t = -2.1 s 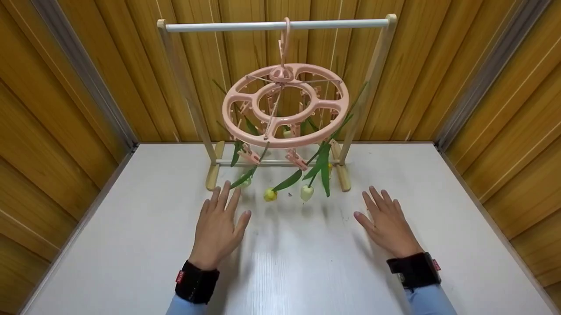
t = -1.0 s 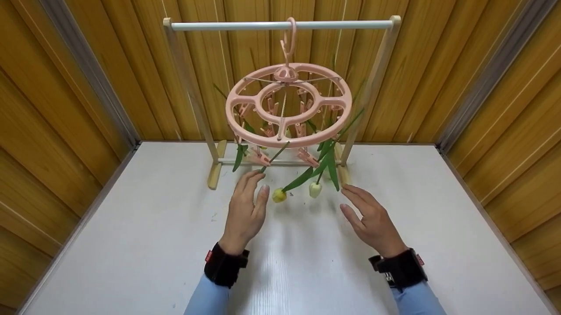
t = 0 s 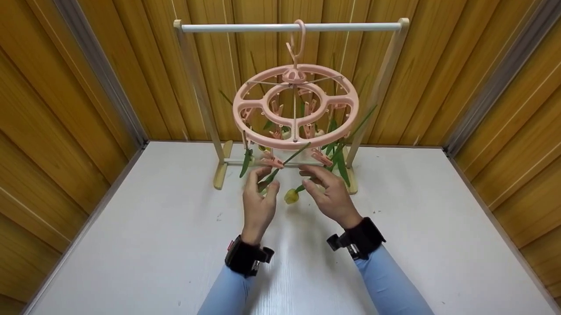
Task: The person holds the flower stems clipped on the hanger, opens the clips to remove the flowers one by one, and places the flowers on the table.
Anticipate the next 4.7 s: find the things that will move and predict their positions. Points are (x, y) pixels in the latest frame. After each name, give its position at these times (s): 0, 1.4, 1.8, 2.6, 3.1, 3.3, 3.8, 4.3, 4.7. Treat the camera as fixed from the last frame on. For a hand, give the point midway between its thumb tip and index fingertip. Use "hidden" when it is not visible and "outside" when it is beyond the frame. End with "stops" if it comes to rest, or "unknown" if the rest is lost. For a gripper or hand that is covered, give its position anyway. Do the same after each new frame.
white tulip with green stem: (277, 171) (276, 171) (273, 173) (266, 167) (263, 171) (264, 171) (269, 172) stops
right hand: (306, 176) (291, 173) (291, 174) (287, 158) (288, 166) stops

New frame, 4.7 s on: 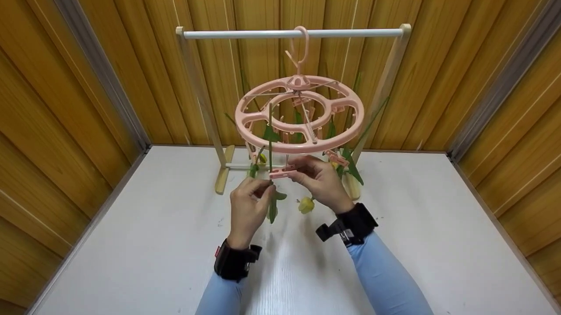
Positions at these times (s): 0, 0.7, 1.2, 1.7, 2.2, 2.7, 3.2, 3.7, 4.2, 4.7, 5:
white tulip with green stem: (271, 180) (270, 181) (269, 180) (269, 180) (268, 179) (269, 181) (265, 187) (257, 191) (250, 191) (235, 188) (227, 188)
left hand: (278, 189) (279, 188) (278, 187) (276, 187) (274, 187) (275, 189) (270, 195) (262, 199) (256, 198) (242, 193) (233, 194)
right hand: (293, 172) (293, 174) (294, 173) (295, 173) (295, 171) (298, 168) (303, 167) (309, 179) (315, 196) stops

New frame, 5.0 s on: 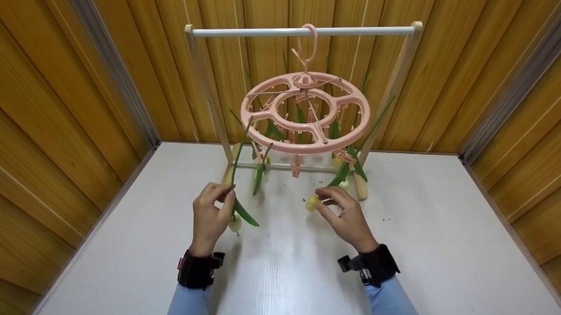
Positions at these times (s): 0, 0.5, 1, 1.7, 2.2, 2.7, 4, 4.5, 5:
white tulip with green stem: (232, 186) (215, 186) (206, 193) (205, 198) (200, 201) (200, 209) (199, 212) (198, 213) (195, 214)
left hand: (238, 192) (221, 193) (210, 200) (209, 205) (203, 208) (200, 211) (201, 217) (202, 215) (219, 199)
right hand: (320, 201) (318, 202) (311, 203) (294, 212) (280, 215) (275, 217) (277, 218) (281, 214) (297, 204)

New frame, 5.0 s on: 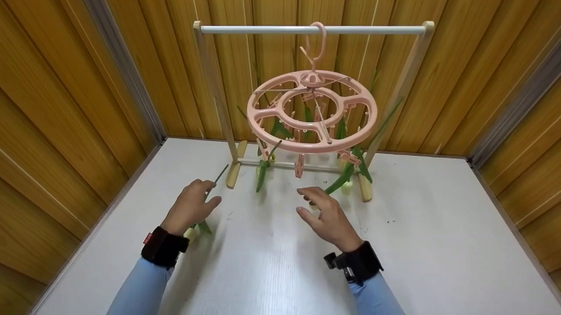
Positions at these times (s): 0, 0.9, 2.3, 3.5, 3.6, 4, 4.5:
yellow tulip with green stem: (359, 162) (359, 162) (352, 164) (307, 175) (305, 175) (299, 179) (301, 178)
left hand: (223, 195) (299, 201) (324, 200) (311, 184) (309, 184) stops
right hand: (301, 203) (341, 183) (356, 173) (320, 187) (317, 189) (314, 193) (322, 184)

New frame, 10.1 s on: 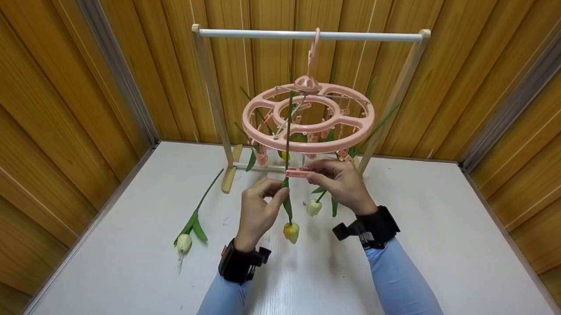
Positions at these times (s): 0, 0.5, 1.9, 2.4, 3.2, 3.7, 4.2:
yellow tulip with green stem: (286, 182) (286, 182) (268, 185) (256, 188) (226, 193) (219, 194) (224, 200)
left hand: (293, 191) (292, 191) (274, 194) (263, 197) (234, 200) (227, 203) (230, 211)
right hand: (311, 175) (312, 175) (314, 173) (321, 169) (327, 175) (329, 189) (329, 197)

